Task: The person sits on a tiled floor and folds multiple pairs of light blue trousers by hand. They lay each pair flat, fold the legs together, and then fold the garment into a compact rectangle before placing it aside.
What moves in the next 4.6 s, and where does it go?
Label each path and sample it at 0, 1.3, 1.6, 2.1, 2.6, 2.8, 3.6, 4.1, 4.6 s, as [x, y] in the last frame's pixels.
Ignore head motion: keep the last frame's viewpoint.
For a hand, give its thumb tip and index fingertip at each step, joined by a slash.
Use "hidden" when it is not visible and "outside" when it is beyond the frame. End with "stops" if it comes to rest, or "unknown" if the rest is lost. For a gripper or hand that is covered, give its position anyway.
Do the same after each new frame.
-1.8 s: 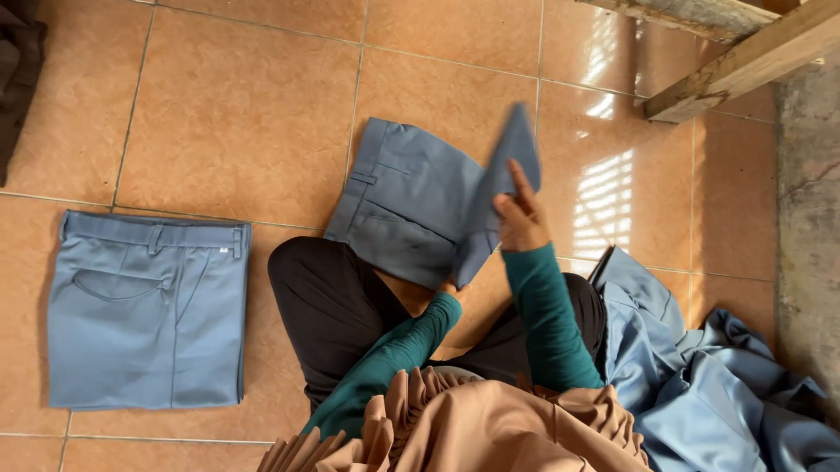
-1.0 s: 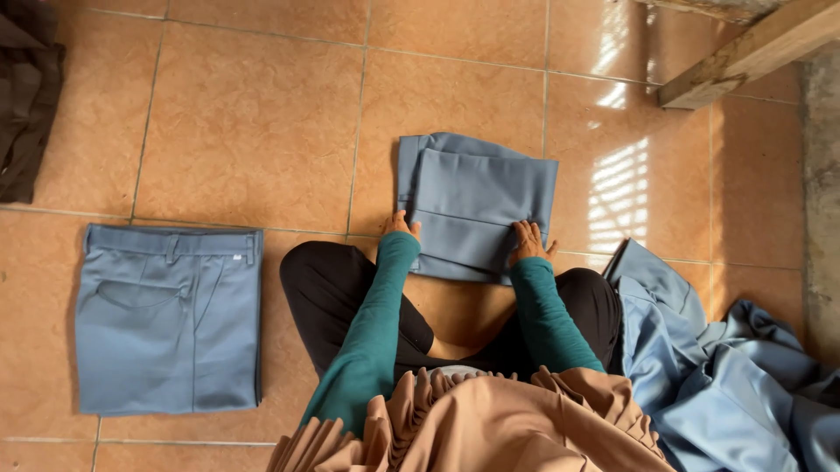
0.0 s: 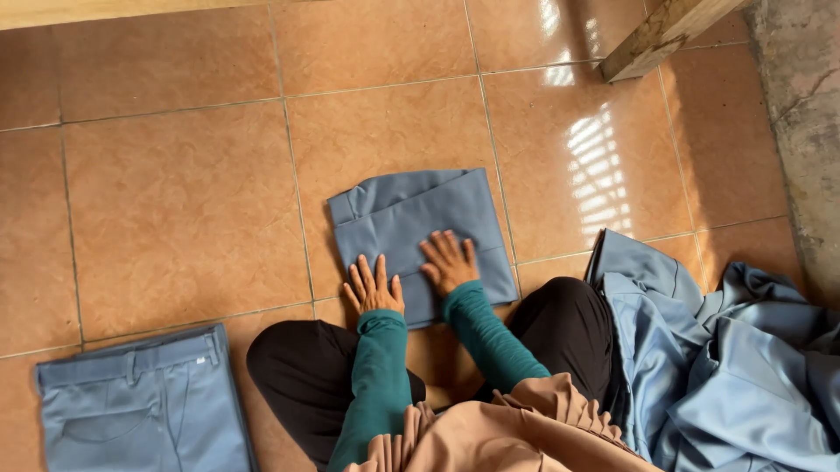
light blue trousers: [420, 243] [421, 238] [425, 241] [420, 238] [420, 238] [420, 238] [430, 246] [365, 279] [428, 227]
left hand: [397, 278]/[380, 257] [391, 271]/[378, 249] [389, 271]/[376, 249] [393, 271]/[379, 248] [395, 273]/[382, 252] [392, 274]/[383, 253] [411, 294]/[391, 301] [387, 288]/[341, 288] [404, 310]/[385, 323]
right hand: [422, 266]/[421, 242] [436, 174]/[451, 180] [464, 159]/[491, 170] [399, 249]/[399, 222] [477, 259]/[490, 237] [472, 256]/[486, 234] [453, 335]/[450, 285] [435, 319]/[433, 309] [450, 287]/[453, 288]

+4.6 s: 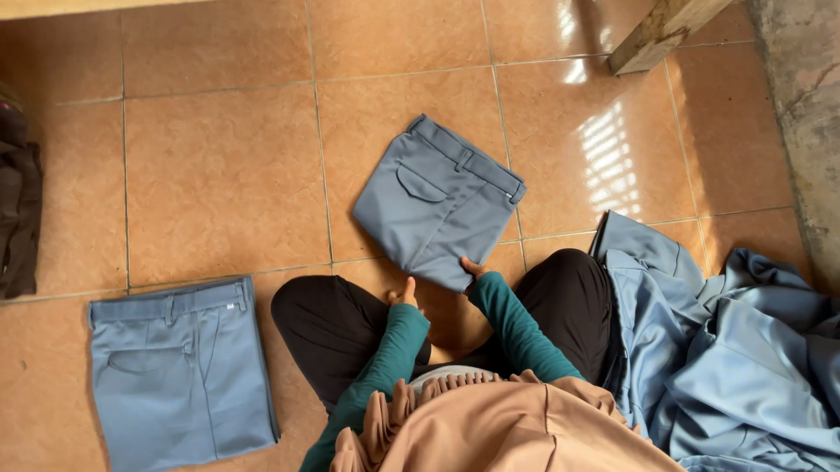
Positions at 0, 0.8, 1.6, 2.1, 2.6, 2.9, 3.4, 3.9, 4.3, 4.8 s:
light blue trousers: [440, 201] [390, 235] [197, 377] [189, 381] stops
left hand: [413, 274]/[395, 289] [363, 270]/[350, 263] [241, 426]/[228, 438] [241, 448]/outside [218, 364]/[181, 362] [223, 360]/[186, 359] [227, 359]/[198, 354] [260, 285]/[241, 279] [324, 240]/[307, 233] [517, 215]/[502, 203]
right hand: [458, 257]/[461, 261] [466, 199]/[469, 192] [230, 313]/[230, 281] [237, 309]/[232, 285] [208, 355]/[187, 335] [207, 355]/[188, 335] [209, 354]/[189, 333] [272, 274]/[273, 248] [344, 235]/[349, 210] [548, 214]/[563, 201]

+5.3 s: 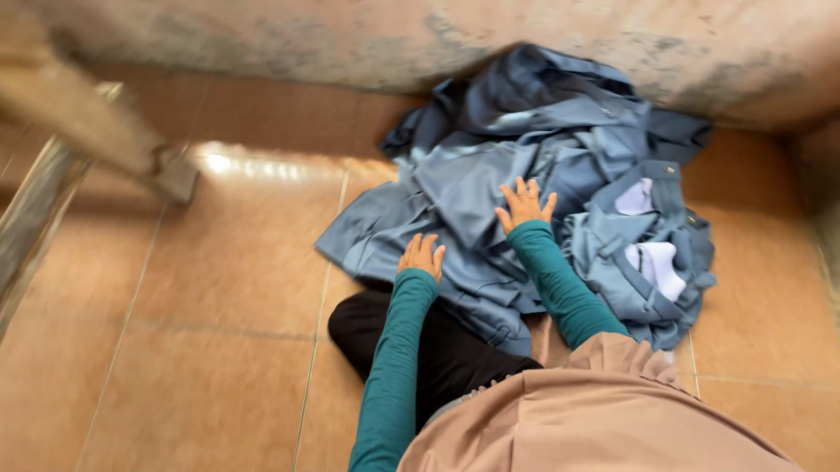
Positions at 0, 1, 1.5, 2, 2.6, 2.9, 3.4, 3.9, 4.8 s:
light blue trousers: [639, 256] [529, 218] [498, 227] [484, 223] [461, 252] [394, 284] [423, 303] [345, 355] [269, 460]
left hand: [443, 247]/[435, 236] [383, 228]/[371, 226] [517, 276]/[507, 227] [336, 325]/[336, 328] [325, 363]/[315, 365] [229, 410]/[224, 400] [310, 420]/[319, 434] [195, 447]/outside outside
right hand: [497, 210]/[502, 188] [465, 172]/[459, 150] [530, 176]/[524, 164] [469, 155]/[461, 142] [365, 232]/[367, 229] [308, 233]/[316, 235] [361, 433]/[342, 432] [374, 413]/[341, 423] outside

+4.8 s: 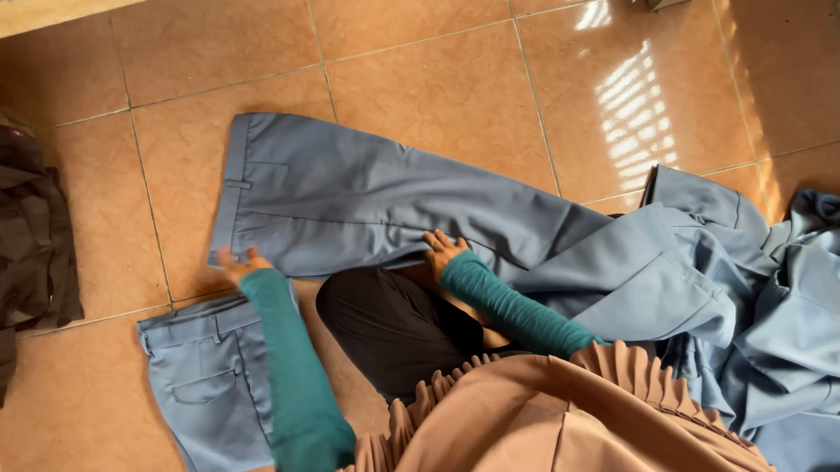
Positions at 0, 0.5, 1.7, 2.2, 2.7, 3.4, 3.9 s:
light blue trousers: [453, 216] [449, 217] [370, 200] [380, 200] [385, 196] [382, 203] [387, 207]
left hand: [243, 238]/[225, 241] [383, 197]/[393, 214] [415, 229]/[400, 210] [412, 239]/[398, 216] [418, 246]/[422, 226] [413, 260]/[417, 248] [412, 261]/[418, 250]
right hand: [433, 261]/[429, 256] [437, 272]/[436, 254] [505, 171]/[489, 117] [565, 207]/[555, 203] [424, 187]/[424, 141] [547, 209]/[552, 219] [550, 230]/[555, 232]

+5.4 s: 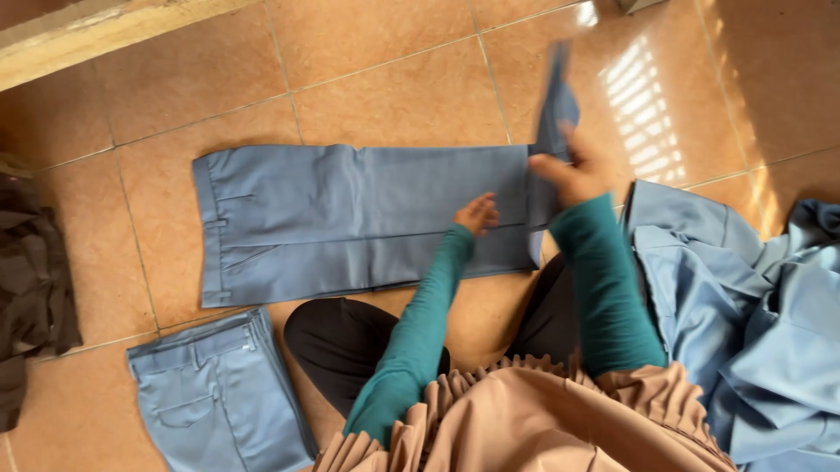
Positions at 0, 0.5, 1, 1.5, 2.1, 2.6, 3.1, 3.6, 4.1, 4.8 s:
light blue trousers: [387, 220] [362, 219] [350, 218] [350, 218] [355, 218] [448, 206] [415, 206] [415, 210] [409, 207] [424, 215]
left hand: [493, 202]/[493, 194] [374, 230]/[362, 218] [415, 231]/[403, 206] [412, 187]/[401, 165] [399, 255]/[369, 236] [490, 244]/[480, 225] [335, 220]/[342, 236] [374, 280]/[347, 257] [385, 238]/[371, 219] [397, 261]/[371, 257]
right hand: [534, 159]/[549, 131] [460, 210]/[464, 194] [451, 205]/[457, 180] [455, 180]/[462, 155] [501, 233]/[525, 207] [551, 193]/[568, 162] [416, 236]/[424, 200] [478, 242]/[468, 207] [445, 231]/[447, 204] [451, 300]/[450, 242]

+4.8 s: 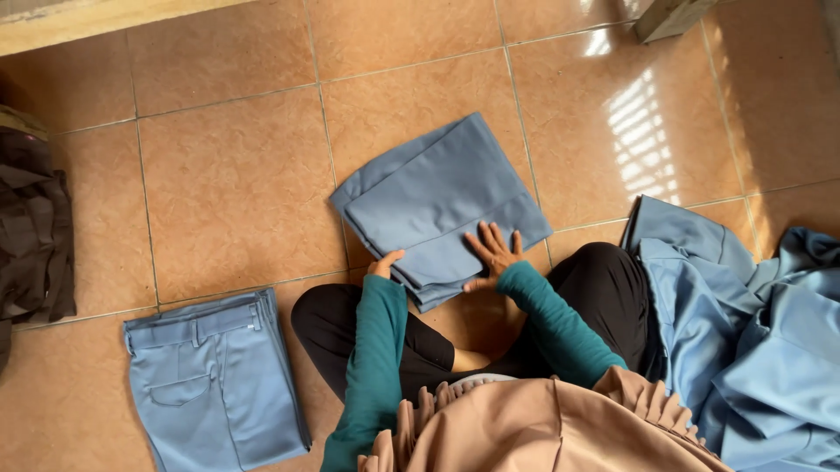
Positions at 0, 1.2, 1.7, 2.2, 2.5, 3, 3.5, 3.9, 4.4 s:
light blue trousers: [440, 207] [440, 193] [420, 225] [324, 256] [161, 378] [213, 390] stops
left hand: [409, 251]/[381, 247] [444, 260]/[434, 286] [403, 281]/[388, 282] [273, 336]/[269, 325] [198, 463]/[164, 471] [264, 445]/[254, 454] [230, 393]/[196, 392] [234, 363]/[203, 354] [233, 356]/[204, 347]
right hand: [462, 291]/[464, 235] [473, 247]/[472, 248] [504, 206]/[503, 207] [387, 165]/[396, 138] [213, 260]/[214, 223] [245, 302]/[241, 274] [222, 341]/[200, 326] [225, 353]/[198, 343] [228, 346]/[207, 332]

